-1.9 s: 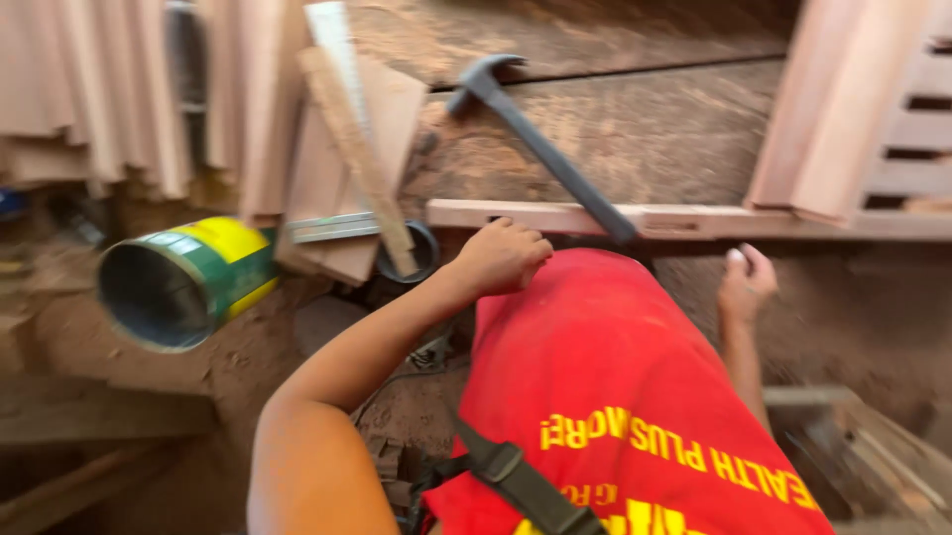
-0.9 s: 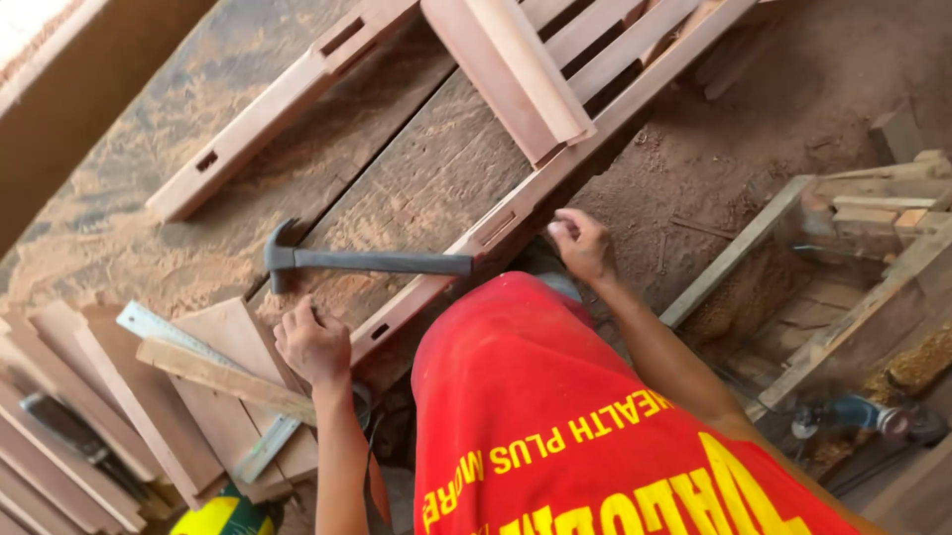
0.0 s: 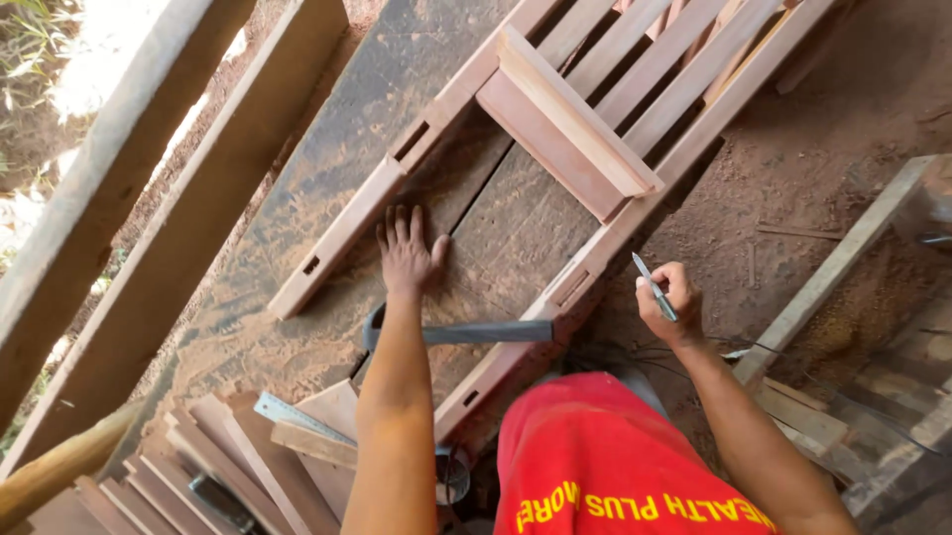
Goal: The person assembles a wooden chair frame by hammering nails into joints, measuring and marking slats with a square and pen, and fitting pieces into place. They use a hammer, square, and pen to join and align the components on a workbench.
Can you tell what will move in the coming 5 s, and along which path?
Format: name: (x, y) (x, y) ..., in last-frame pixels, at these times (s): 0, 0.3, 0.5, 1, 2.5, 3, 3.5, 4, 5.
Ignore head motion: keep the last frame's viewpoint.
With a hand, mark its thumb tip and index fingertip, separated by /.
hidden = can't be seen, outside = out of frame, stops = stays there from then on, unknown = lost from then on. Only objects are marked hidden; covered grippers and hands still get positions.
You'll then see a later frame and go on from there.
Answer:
ballpoint pen: (654, 287) (620, 270) (622, 265) (623, 261) (619, 265) (619, 265) (621, 271) (675, 277) (632, 150)
short wooden rail with tenons: (577, 114) (577, 114) (577, 114) (577, 114) (577, 114) (577, 114) (577, 114) (577, 114) (508, 99)
right hand: (641, 280)/(654, 278) (609, 257)/(614, 249) (610, 246)/(618, 239) (622, 239)/(623, 242) (620, 248)/(620, 248) (620, 247)/(621, 247) (619, 253)/(620, 253) (675, 255)/(677, 245) (596, 168)/(618, 122)

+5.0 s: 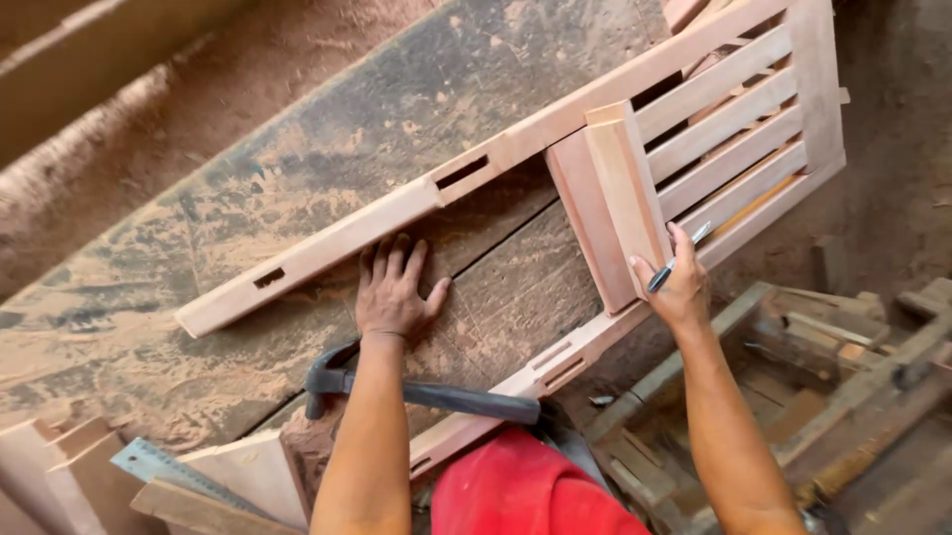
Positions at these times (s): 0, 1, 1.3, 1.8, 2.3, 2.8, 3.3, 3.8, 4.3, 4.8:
ballpoint pen: (678, 257) (673, 246) (676, 243) (692, 246) (693, 253) (701, 273) (810, 351) (667, 364) (666, 345) (665, 346)
short wooden rail with tenons: (628, 196) (668, 235) (670, 240) (664, 231) (644, 187) (654, 202) (710, 295) stops
right hand: (636, 258)/(671, 224) (651, 235)/(670, 224) (655, 234)/(674, 223) (663, 250)/(686, 227) (651, 258)/(674, 238) (658, 268)/(684, 248) (837, 383)/(821, 328) (663, 332)/(667, 335) (664, 322)/(672, 323) (662, 321)/(671, 323)

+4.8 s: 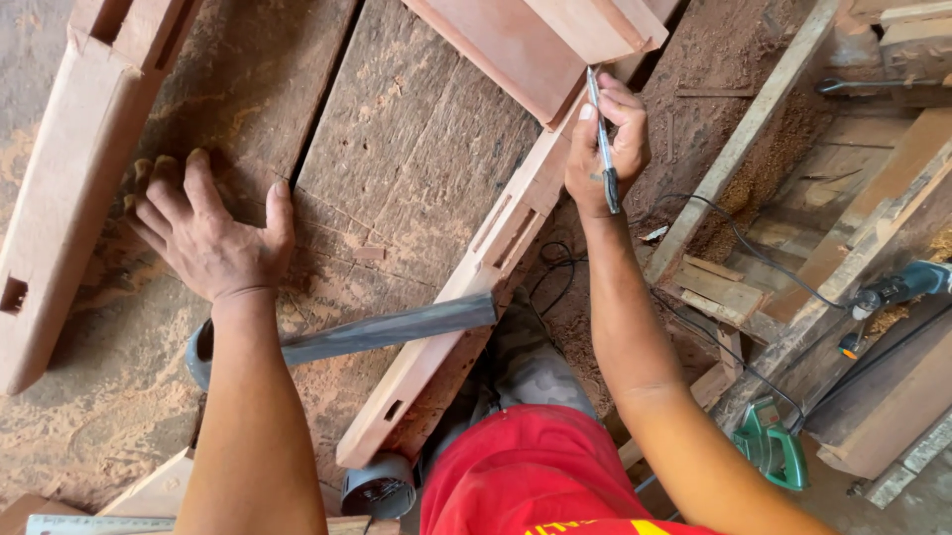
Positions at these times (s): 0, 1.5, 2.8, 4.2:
ballpoint pen: (602, 140) (602, 146) (654, 157) (597, 120)
short wooden rail with tenons: (595, 25) (595, 25) (529, 32) outside
left hand: (277, 187)/(200, 155) (271, 189)/(194, 159) (265, 196)/(188, 173) outside
right hand: (588, 104)/(598, 101) (588, 108)/(598, 107) (628, 140)/(626, 142) (576, 120)/(565, 118)

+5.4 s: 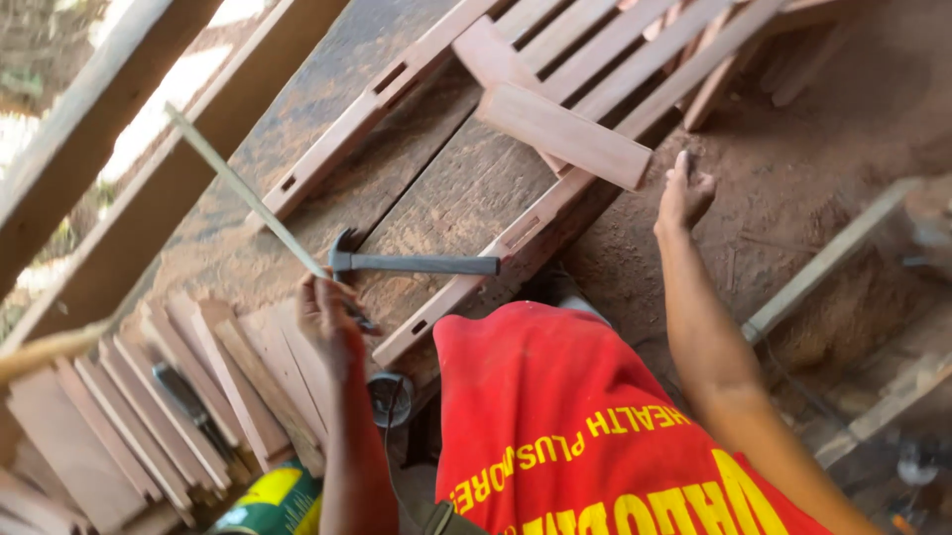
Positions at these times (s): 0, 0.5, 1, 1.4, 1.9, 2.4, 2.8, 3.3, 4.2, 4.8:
ballpoint pen: (690, 166) (649, 292) (702, 271) (678, 226) (677, 228) (663, 221) (664, 230) (660, 243) (660, 239) (756, 179)
metal try square: (268, 218) (584, 174) (674, 181) (656, 138) (658, 130) (628, 133) (611, 145) (604, 159) (605, 153) (607, 142)
short wooden rail with tenons: (565, 135) (565, 135) (543, 166) (551, 172) (532, 185) (541, 223) (540, 240) (535, 247) (542, 244) (545, 235)
left hand: (321, 276)/(332, 271) (627, 226)/(618, 230) (632, 211)/(649, 164) (667, 211)/(656, 145) (633, 225)/(664, 168) (642, 231)/(653, 169) (642, 246)/(637, 179) (629, 262)/(624, 196) (628, 258)/(625, 192) (629, 246)/(624, 183)
right hand: (671, 153)/(670, 175) (623, 278)/(625, 267) (687, 257)/(682, 248) (666, 215)/(663, 210) (661, 213)/(661, 206) (658, 209)/(654, 200) (654, 217)/(651, 207) (651, 227)/(645, 219) (647, 225)/(642, 216) (769, 154)/(718, 158)

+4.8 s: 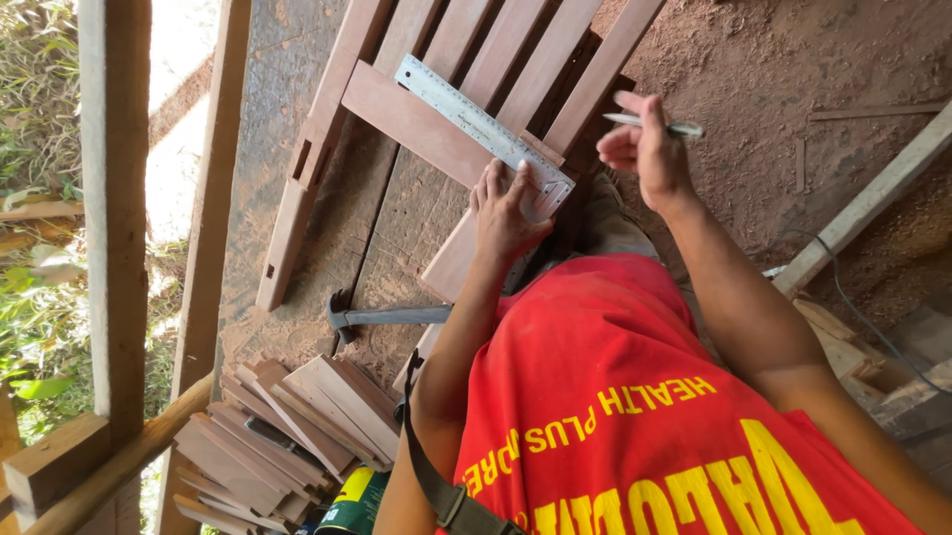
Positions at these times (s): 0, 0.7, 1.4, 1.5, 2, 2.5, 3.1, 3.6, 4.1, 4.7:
ballpoint pen: (653, 125) (562, 144) (603, 190) (618, 194) (785, 84) (560, 162) (403, 261) (388, 349) (322, 428) (318, 414)
metal try square: (488, 131) (483, 127) (493, 130) (493, 134) (493, 133) (352, 236) (309, 419) (312, 450) stops
short wooden rail with tenons: (479, 230) (474, 230) (481, 230) (482, 231) (486, 223) (475, 191) (475, 191) (475, 191) (448, 232) (409, 252)
left hand: (553, 225)/(526, 163) (546, 224)/(524, 163) (551, 225)/(528, 163) (552, 227)/(529, 166) (539, 223)/(532, 182) (473, 262)/(454, 266) (389, 381)/(370, 389) (429, 333)/(433, 321) (359, 407)/(365, 410) (367, 377)/(355, 388)
right hand: (648, 98)/(611, 106) (537, 141)/(529, 142) (593, 190)/(592, 192) (609, 198)/(609, 198) (789, 143)/(781, 37) (595, 177)/(589, 126) (449, 235)/(426, 220) (447, 318)/(421, 293) (484, 227)/(447, 165) (485, 200)/(438, 161)

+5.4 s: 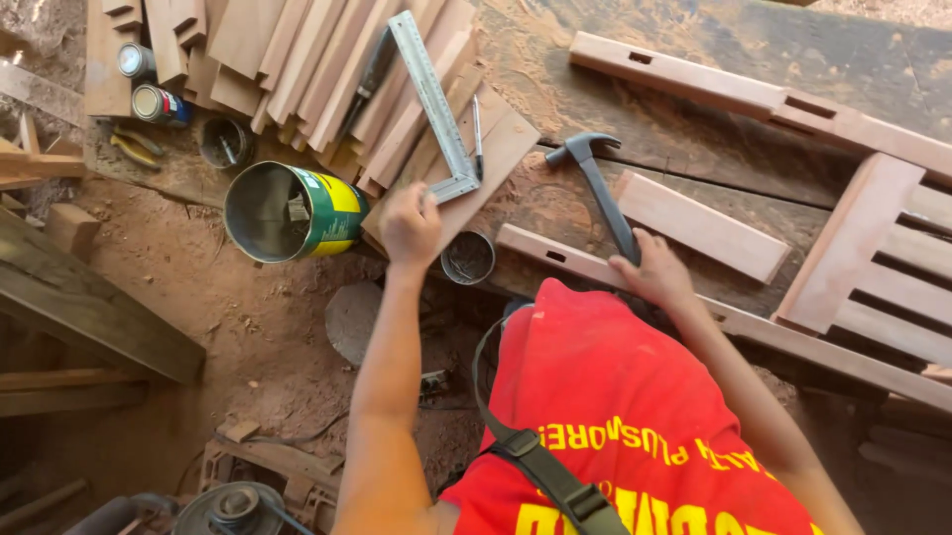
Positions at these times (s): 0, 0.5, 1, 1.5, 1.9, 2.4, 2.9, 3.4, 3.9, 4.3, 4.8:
claw hammer: (605, 201) (683, 266) (755, 362) (768, 358) (767, 347) (725, 293) (738, 325) stops
black-handled chisel: (369, 82) (369, 82) (369, 82) (330, 63) outside (662, 109) (782, 181) (782, 185) (786, 196) (786, 195) (783, 171)
left hand: (434, 197)/(428, 187) (380, 96)/(361, 82) (372, 87)/(351, 70) (327, 67)/(300, 30) outside (644, 115)/(646, 79) (765, 208)/(803, 168) (775, 209)/(798, 178) (771, 217)/(795, 193) (772, 214)/(793, 190) (772, 195)/(795, 163)
right hand: (619, 259)/(639, 229) (677, 343)/(709, 316) (728, 364)/(722, 365) (739, 340)/(744, 345) (742, 325)/(746, 331) (687, 306)/(700, 299) (715, 319)/(712, 316) (721, 317)/(715, 311) (722, 317)/(715, 309) (722, 318)/(714, 310) (707, 331)/(703, 325)

